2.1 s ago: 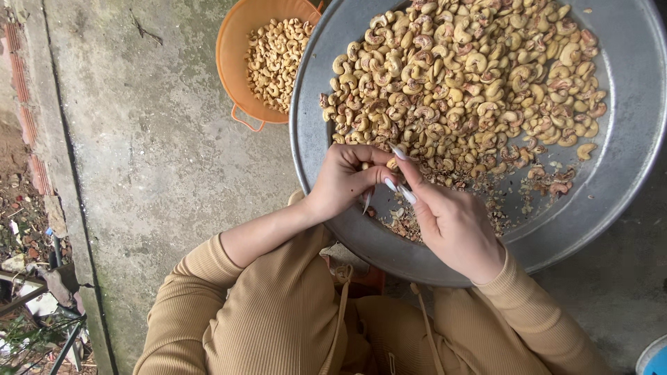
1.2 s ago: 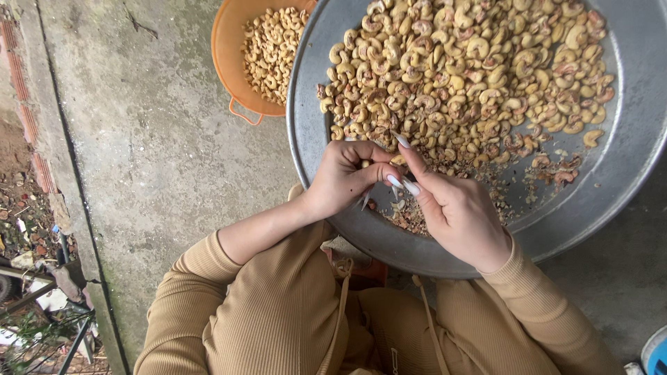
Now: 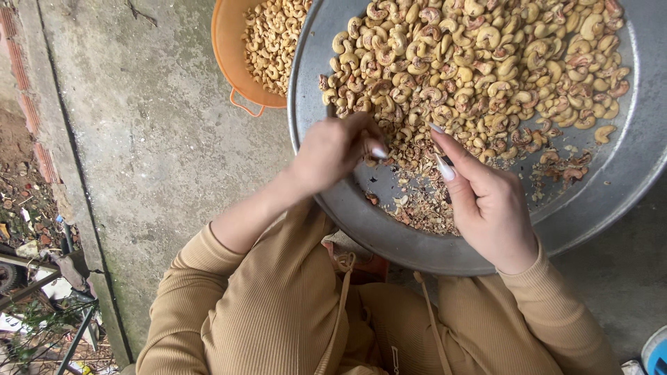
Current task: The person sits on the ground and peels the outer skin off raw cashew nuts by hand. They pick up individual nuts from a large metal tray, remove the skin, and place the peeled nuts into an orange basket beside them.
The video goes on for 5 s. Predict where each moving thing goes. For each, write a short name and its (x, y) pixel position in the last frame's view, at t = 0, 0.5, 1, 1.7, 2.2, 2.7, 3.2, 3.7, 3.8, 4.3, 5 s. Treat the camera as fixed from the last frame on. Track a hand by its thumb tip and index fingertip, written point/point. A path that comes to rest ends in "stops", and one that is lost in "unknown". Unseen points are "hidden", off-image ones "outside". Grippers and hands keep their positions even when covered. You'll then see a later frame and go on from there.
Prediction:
small peeling knife: (440, 153) (431, 159) (408, 170) (406, 165) (408, 161) (409, 159) (407, 163) (407, 161) (407, 161) (408, 156) (411, 162)
cashew nut: hidden (391, 142) (399, 158) (399, 155) (399, 150) (400, 154) (397, 149) (398, 148) (398, 148) (399, 150) (403, 153)
left hand: (381, 136)/(378, 148) (392, 152)/(401, 124) (395, 163)/(407, 152) (397, 161)/(402, 150) (396, 163)/(406, 146) (394, 163)/(402, 151) (395, 157)/(403, 144) (394, 157)/(405, 145) (393, 159)/(404, 147) (394, 159)/(401, 147) (396, 158)/(408, 147)
right hand: (449, 170)/(436, 136) (439, 179)/(429, 139) (419, 190)/(406, 145) (416, 181)/(406, 143) (423, 181)/(409, 141) (427, 176)/(407, 142) (418, 182)/(408, 140) (417, 181)/(409, 140) (417, 181)/(410, 142) (425, 172)/(409, 141) (426, 183)/(410, 143)

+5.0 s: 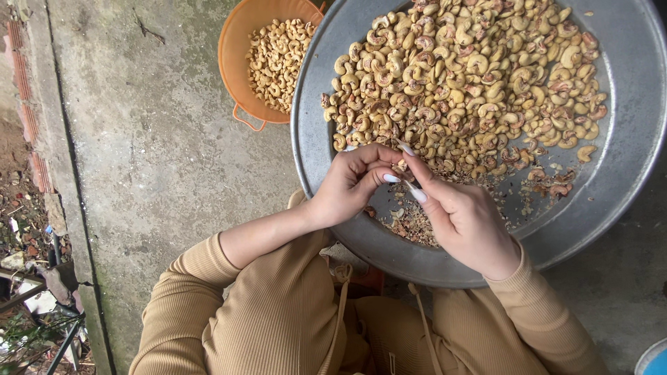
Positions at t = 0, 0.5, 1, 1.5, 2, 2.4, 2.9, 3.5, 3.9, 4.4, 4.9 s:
cashew nut: (401, 167) (396, 166) (400, 166) (399, 168) (400, 159) (398, 159) (393, 157) (402, 164) (397, 162) (393, 155) (393, 157)
left hand: (395, 172)/(406, 162) (392, 171)/(403, 160) (395, 173)/(405, 164) (394, 168)/(396, 167) (395, 162)/(401, 158) (395, 163)/(399, 161) (386, 168)/(388, 165) (393, 171)/(396, 166) (391, 171)/(390, 165) (384, 166)/(384, 167) (386, 169)/(384, 169)
right hand: (422, 196)/(408, 158) (418, 189)/(407, 157) (421, 186)/(406, 155) (430, 187)/(403, 154) (426, 187)/(409, 152) (423, 188)/(407, 151) (435, 176)/(413, 148) (429, 192)/(412, 153) (422, 186)/(408, 149) (408, 191)/(405, 149) (409, 190)/(402, 152)

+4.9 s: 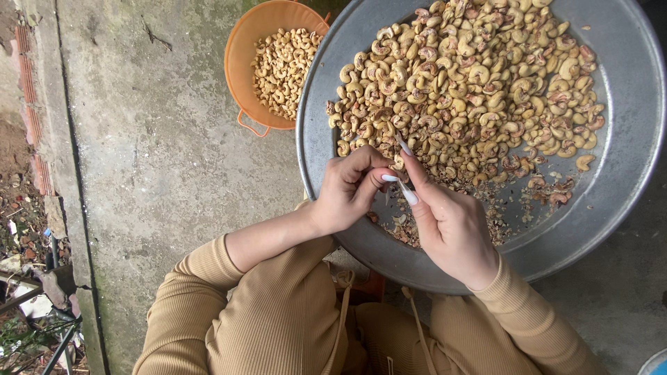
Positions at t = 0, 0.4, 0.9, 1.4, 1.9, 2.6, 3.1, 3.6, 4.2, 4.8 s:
small peeling knife: (404, 178) (404, 176) (422, 178) (415, 183) (406, 181) (456, 168) (463, 172) (460, 177) (435, 182) (415, 181)
cashew nut: hidden hidden hidden hidden hidden hidden hidden hidden (412, 157) (408, 175)
left hand: (390, 173)/(388, 174) (390, 176)/(387, 180) (389, 179)/(400, 176) (387, 174)/(394, 189) (391, 184)/(397, 185) (371, 167)/(395, 192) (252, 41)/(285, 55) (384, 180)/(379, 171) (402, 163)/(422, 138) (410, 185)/(423, 171)
right hand: (412, 195)/(406, 157) (414, 191)/(408, 159) (428, 197)/(415, 157) (420, 203)/(412, 164) (417, 202)/(408, 164) (457, 184)/(452, 142) (466, 189)/(461, 148) (462, 195)/(455, 154) (439, 203)/(432, 159) (434, 203)/(416, 168)

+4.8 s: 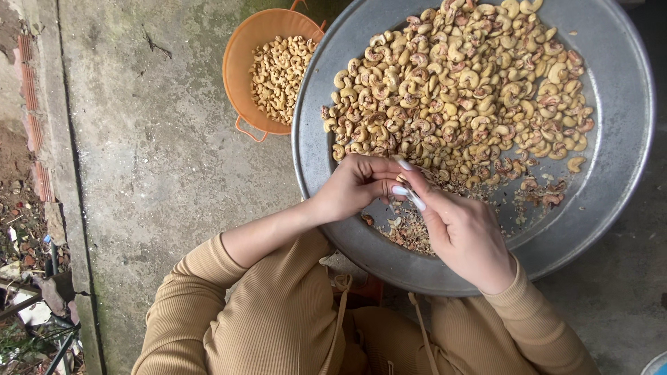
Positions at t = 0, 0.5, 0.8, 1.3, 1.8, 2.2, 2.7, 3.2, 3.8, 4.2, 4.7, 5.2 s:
small peeling knife: (407, 185) (419, 176) (410, 178) (409, 186) (405, 178) (405, 176) (404, 171) (407, 182) (404, 183) (402, 183) (395, 182) (396, 180)
cashew nut: (401, 179) (407, 172) (400, 173) (401, 175) (397, 175) (397, 173) (400, 174) (398, 175) (393, 174) (392, 177) stops
left hand: (404, 189)/(416, 175) (401, 182)/(415, 168) (399, 171)/(420, 166) (400, 187)/(411, 165) (398, 186)/(405, 168) (398, 187)/(406, 168) (400, 189)/(404, 173) (405, 191)/(408, 166) (402, 192)/(403, 169) (404, 192)/(403, 171) (401, 197)/(396, 174) (401, 196)/(394, 174)
right hand: (427, 206)/(409, 172) (427, 197)/(408, 166) (432, 193)/(410, 165) (423, 203)/(406, 162) (424, 193)/(407, 155) (421, 193)/(401, 157) (428, 191)/(405, 158) (427, 200)/(406, 166) (424, 198)/(402, 167) (423, 197)/(401, 168) (416, 197)/(392, 166) (414, 196)/(394, 164)

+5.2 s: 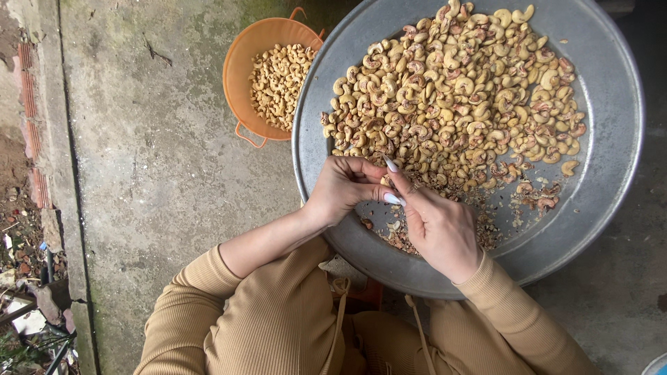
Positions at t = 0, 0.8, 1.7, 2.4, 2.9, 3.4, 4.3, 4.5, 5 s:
small peeling knife: (394, 182) (408, 183) (400, 177) (404, 185) (404, 186) (405, 193) (451, 174) (444, 175) (432, 180)
cashew nut: (386, 180) (387, 162) (393, 174) (397, 181) (396, 183) (398, 186) hidden hidden hidden
left hand: (399, 198)/(392, 177) (385, 164)/(397, 163) (398, 182)/(396, 173) (397, 188)/(398, 184) (395, 189)/(399, 183) (398, 193)/(397, 188) (394, 154)/(389, 147) (392, 155)/(391, 148) (380, 138)/(379, 132)
right hand: (412, 198)/(391, 167) (421, 198)/(404, 166) (422, 198)/(402, 166) (425, 197)/(403, 172) (426, 202)/(401, 175) (423, 209)/(398, 179) (463, 188)/(447, 154) (459, 189)/(443, 155) (448, 191)/(427, 160)

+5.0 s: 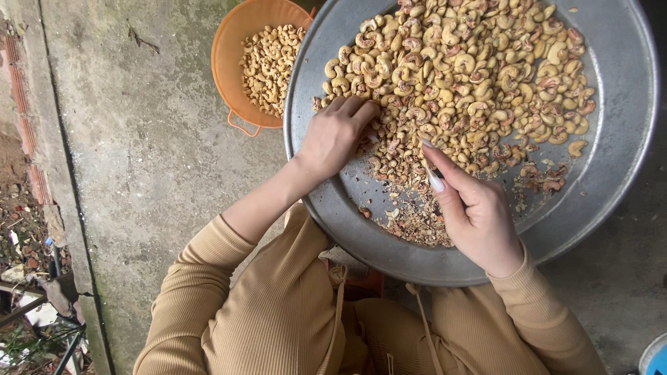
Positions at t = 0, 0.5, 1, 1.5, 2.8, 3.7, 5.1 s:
small peeling knife: (430, 167) (424, 171) (405, 176) (402, 172) (399, 170) (402, 168) (471, 164)
cashew nut: hidden (386, 136) (396, 163) (394, 166) (391, 157) (392, 155) hidden
left hand: (376, 122)/(375, 116) (380, 145)/(395, 128) (398, 173)/(409, 157) (396, 174)/(405, 160) (393, 170)/(408, 151) (391, 164)/(410, 153) (421, 162)/(417, 153)
right hand: (447, 178)/(424, 145) (441, 184)/(422, 146) (424, 193)/(404, 157) (427, 186)/(405, 150) (422, 187)/(401, 153) (427, 182)/(403, 148) (477, 178)/(472, 132)

